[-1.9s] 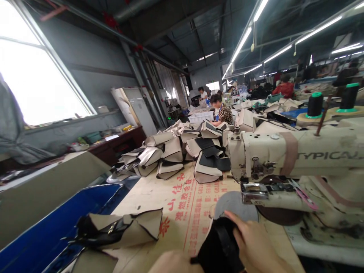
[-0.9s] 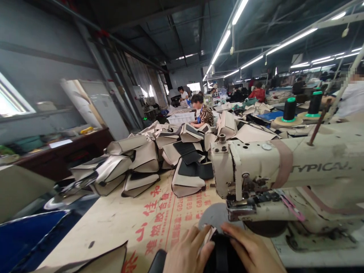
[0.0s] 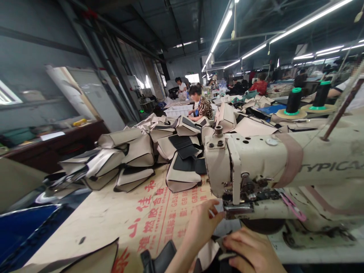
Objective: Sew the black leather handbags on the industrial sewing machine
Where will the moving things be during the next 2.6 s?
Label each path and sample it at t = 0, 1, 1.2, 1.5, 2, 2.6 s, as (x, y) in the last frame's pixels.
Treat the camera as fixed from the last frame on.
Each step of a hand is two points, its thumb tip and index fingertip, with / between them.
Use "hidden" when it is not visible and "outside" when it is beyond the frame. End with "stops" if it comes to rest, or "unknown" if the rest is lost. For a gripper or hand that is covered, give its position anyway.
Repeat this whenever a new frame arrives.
black and beige leather handbag: (215, 259) outside outside outside outside outside
left hand: (220, 212)/(219, 209) (223, 267)/(223, 248) (222, 266)/(226, 263) (218, 256)/(221, 245) (215, 255)/(223, 253) (212, 244)/(218, 243)
right hand: (230, 262)/(225, 249) (231, 261)/(222, 253) (232, 272)/(227, 269) (230, 261)/(235, 270) (226, 252)/(230, 252) (224, 242)/(223, 245)

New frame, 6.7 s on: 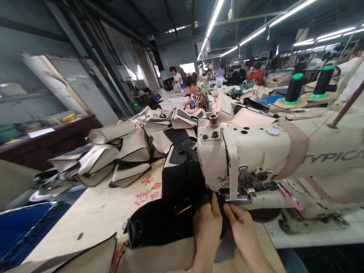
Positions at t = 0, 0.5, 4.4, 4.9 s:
black and beige leather handbag: (169, 231) (167, 228) (172, 210) (167, 213)
left hand: (213, 197)/(216, 213) (212, 197)/(214, 212) (207, 191)/(209, 201) (199, 186)/(200, 199)
right hand: (225, 206)/(222, 218) (224, 205)/(219, 212) unknown

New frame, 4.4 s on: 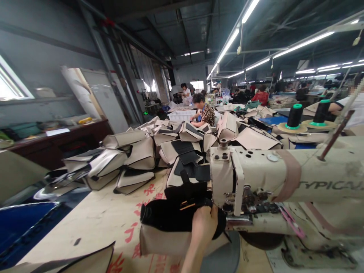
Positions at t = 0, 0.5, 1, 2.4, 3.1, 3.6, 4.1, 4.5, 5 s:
black and beige leather handbag: (177, 221) (173, 223) (150, 233) (180, 213) (203, 252) outside outside outside outside
left hand: (212, 206)/(213, 217) (205, 200)/(205, 214) (200, 218)/(189, 209) (207, 202)/(206, 207) unknown

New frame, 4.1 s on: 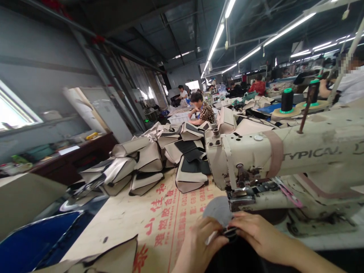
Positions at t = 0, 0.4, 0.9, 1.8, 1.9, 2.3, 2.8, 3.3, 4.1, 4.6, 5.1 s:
black and beige leather handbag: (232, 256) (234, 257) (233, 262) (232, 259) (231, 259) (228, 258) (229, 247) (224, 250) (215, 239) (212, 224) (200, 237)
left hand: (225, 236)/(226, 232) (221, 242)/(230, 222) (235, 229)/(237, 229) (191, 209)/(188, 199) (202, 222)/(194, 205) (220, 239)/(225, 235) (217, 235)/(227, 223) (214, 228)/(223, 228) (220, 194)/(219, 203) unknown
right hand: (238, 233)/(227, 228) (235, 232)/(224, 225) (235, 229)/(228, 214) (237, 230)/(230, 220) (237, 231)/(229, 224) (237, 235)/(228, 232) (234, 230)/(236, 240) (240, 230)/(224, 225) (231, 216)/(226, 216) (229, 202)/(224, 202) unknown

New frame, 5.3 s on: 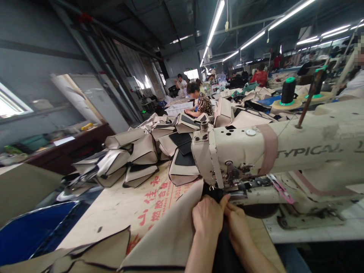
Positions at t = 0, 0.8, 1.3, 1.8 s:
black and beige leather handbag: (187, 235) (188, 227) stops
left hand: (225, 193)/(211, 204) (215, 194)/(214, 207) stops

